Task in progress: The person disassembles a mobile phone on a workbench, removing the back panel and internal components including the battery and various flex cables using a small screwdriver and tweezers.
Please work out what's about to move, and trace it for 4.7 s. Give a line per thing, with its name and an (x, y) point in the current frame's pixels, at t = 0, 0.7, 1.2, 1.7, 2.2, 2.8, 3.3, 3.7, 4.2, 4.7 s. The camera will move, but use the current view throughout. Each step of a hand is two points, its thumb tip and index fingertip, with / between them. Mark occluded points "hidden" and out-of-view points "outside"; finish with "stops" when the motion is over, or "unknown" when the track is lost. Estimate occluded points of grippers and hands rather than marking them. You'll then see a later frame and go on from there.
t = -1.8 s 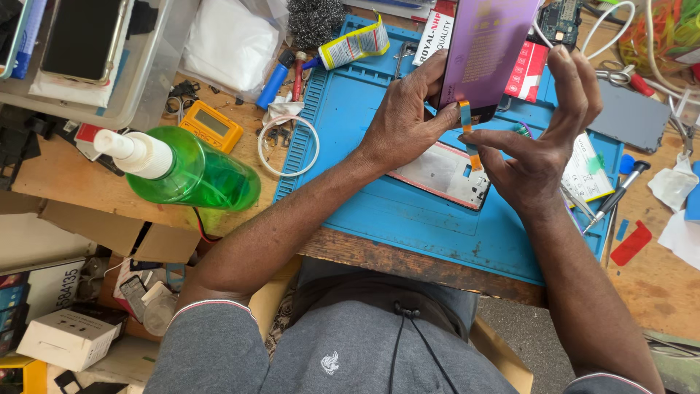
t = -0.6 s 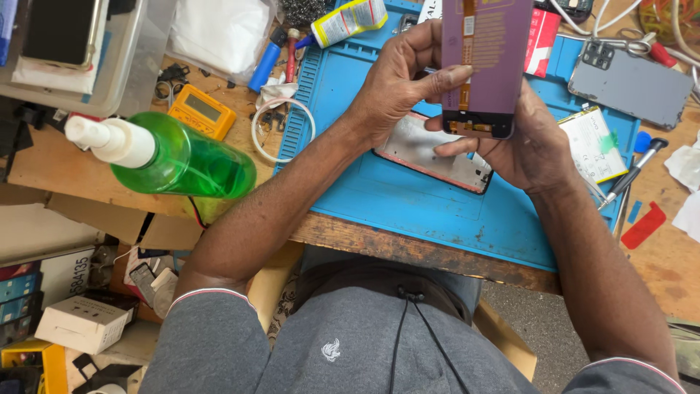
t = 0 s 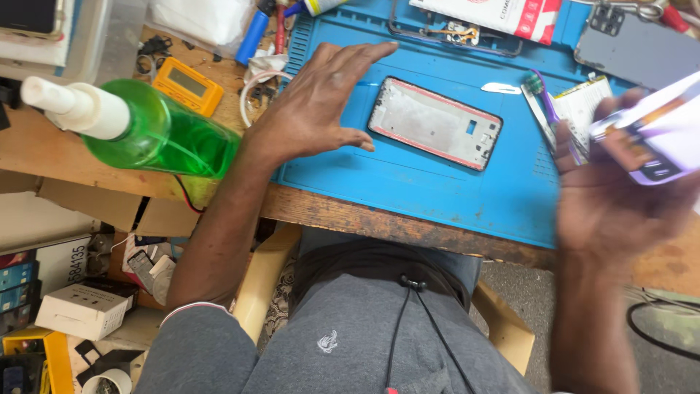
purple-backed phone display with flex cable: (662, 126) (625, 147) (630, 141) (643, 116) (635, 118) (620, 111) (569, 122) (558, 117) (551, 108) (530, 104)
phone frame with circuit board: (435, 123) (453, 132) (459, 94) (455, 90) (444, 83) (453, 110) (464, 117) (465, 107) stops
left hand: (369, 155)/(392, 42) (377, 136)/(379, 33) (363, 77)/(449, 53) (385, 54)/(455, 39) (386, 53)/(455, 31) (420, 77)/(465, 33) (470, 100)/(490, 24) (463, 122)/(478, 35) (468, 127)/(484, 37) (467, 120)/(482, 52)
right hand: outside/(670, 117) (616, 195)/(586, 144) (599, 181)/(572, 137) (542, 184)/(599, 138) (537, 190)/(622, 134) (526, 191)/(578, 130) (494, 205)/(534, 130) (480, 200)/(523, 123) (474, 189)/(521, 114) (468, 188)/(506, 114)

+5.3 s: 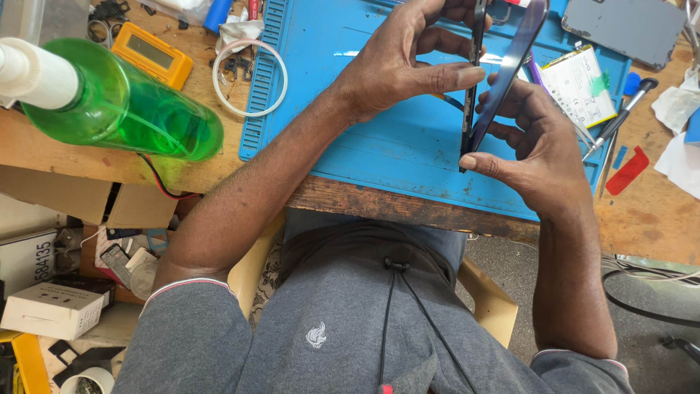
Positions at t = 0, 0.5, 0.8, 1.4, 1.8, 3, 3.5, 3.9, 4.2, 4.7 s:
purple-backed phone display with flex cable: (507, 71) (499, 73) (493, 63) (482, 70) hidden hidden hidden hidden hidden hidden
phone frame with circuit board: (474, 68) (475, 69) (480, 61) (478, 70) (507, 63) (449, 57) (450, 60) (450, 57) (454, 84) (451, 87)
left hand: (472, 81)/(483, 7) (468, 84)/(478, 11) (471, 86)/(485, 2) (473, 88)/outside (457, 23)/(478, 16) (409, 21)/(474, 37) (414, 25)/(476, 37) (403, 18)/(485, 10) (420, 27)/(483, 38) (420, 29)/(477, 49)
right hand: (461, 163)/(489, 82) (463, 168)/(485, 85) (460, 165)/(482, 81) (449, 167)/(481, 73) (546, 131)/(481, 99) (439, 95)/(442, 75) (451, 75)/(473, 28) (467, 105)/(510, 54) (472, 59)/(488, 28) (456, 65)/(464, 48)

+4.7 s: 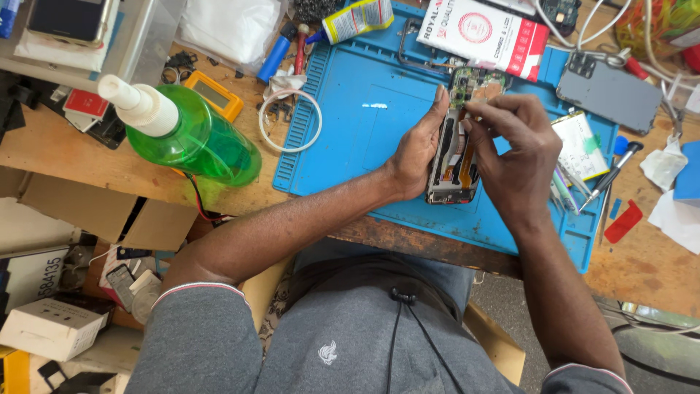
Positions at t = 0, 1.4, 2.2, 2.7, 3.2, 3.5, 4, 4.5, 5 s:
phone frame with circuit board: (464, 136) (606, 115) (462, 179) (441, 159) (432, 154) stops
red and white LCD box: (482, 33) (528, 54) (473, 164) (453, 143) (426, 129) stops
left hand: (437, 91)/(482, 109) (463, 52)/(483, 42) (413, 195)/(443, 124) (401, 180)/(410, 116) (449, 163)/(436, 147) (446, 171)/(446, 157) (410, 155)/(420, 140) (384, 174)/(390, 160) (398, 183)/(407, 164)
right hand: (466, 120)/(472, 108) (627, 164)/(627, 145) (501, 220)/(527, 177) (478, 215)/(493, 154) (435, 164)/(445, 135) (500, 174)/(524, 144) (479, 170)/(507, 137) (418, 176)/(411, 159) (476, 165)/(492, 132)

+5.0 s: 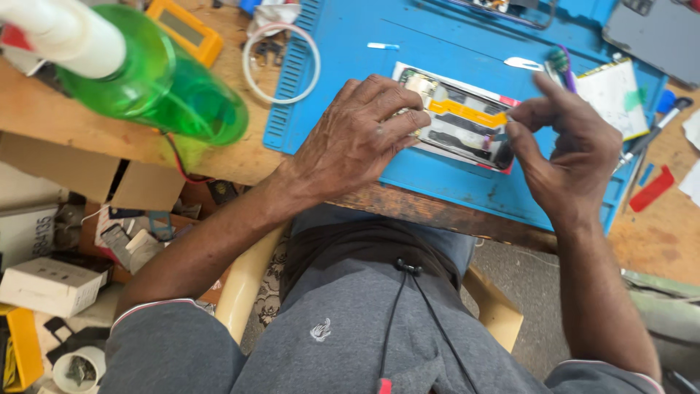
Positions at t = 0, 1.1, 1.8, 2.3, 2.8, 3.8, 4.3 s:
scalpel blade: (523, 63) (524, 67) (552, 141) (534, 138) (530, 142) stops
left hand: (415, 144)/(427, 120) (505, 146)/(497, 137) (517, 140)/(528, 116) (520, 142)/(532, 109) (523, 141)/(530, 112) (519, 141)/(523, 112) (515, 139)/(522, 113)
right hand: (509, 122)/(536, 81) (548, 72)/(539, 68) (555, 151)/(571, 135) (535, 151)/(545, 137) (532, 154)/(541, 141) stops

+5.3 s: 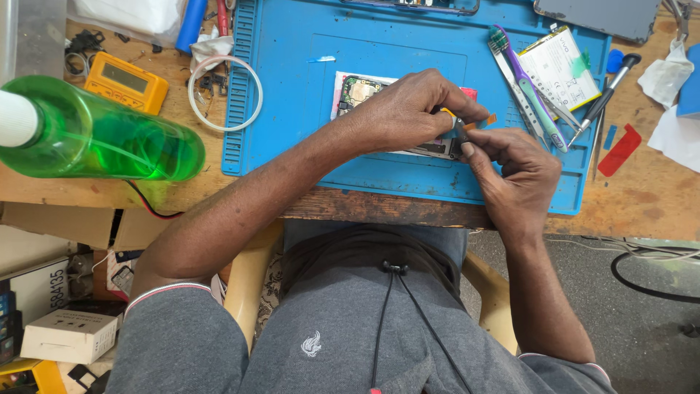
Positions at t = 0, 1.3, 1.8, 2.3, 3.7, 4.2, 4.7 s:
scalpel blade: (460, 134) (458, 133) (500, 145) (528, 128) (496, 120) stops
left hand: (439, 123)/(483, 112) (467, 108)/(483, 86) (475, 116)/(482, 103) (476, 124)/(487, 112) (482, 127)/(482, 121) (478, 126)/(473, 122) (480, 126)/(476, 122)
right hand: (468, 145)/(472, 134) (452, 144)/(463, 131) (496, 152)/(508, 135) (523, 139)/(543, 105) (501, 130)/(507, 119) stops

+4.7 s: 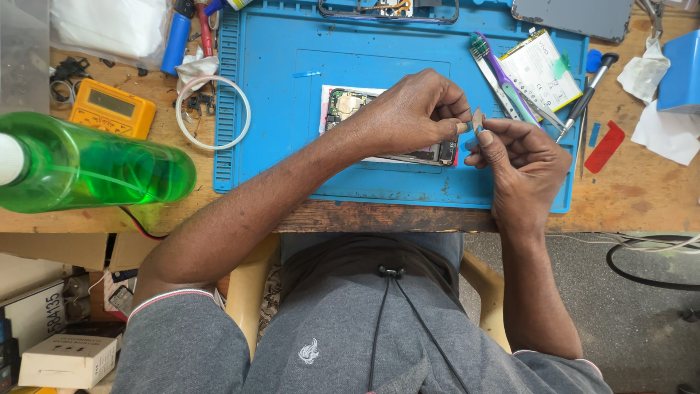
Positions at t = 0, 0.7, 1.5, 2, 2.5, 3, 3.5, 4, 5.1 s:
scalpel blade: (478, 121) (474, 122) (474, 120) (474, 120) (470, 123) (470, 124) (473, 125) (467, 125) (456, 132)
left hand: (464, 132)/(460, 127) (464, 132)/(459, 125) (461, 133)/(460, 123) (460, 131)/(462, 119) (453, 132)/(484, 110) (459, 134)/(478, 115) (456, 134)/(479, 116) (457, 136)/(479, 119) (439, 136)/(494, 49)
right hand: (482, 133)/(487, 123) (479, 134)/(485, 127) (479, 134)/(486, 124) (475, 134)/(485, 125) (469, 136)/(482, 132) (471, 137)/(483, 131) (472, 137)/(485, 131) (470, 136)/(482, 132) (457, 138)/(465, 118)

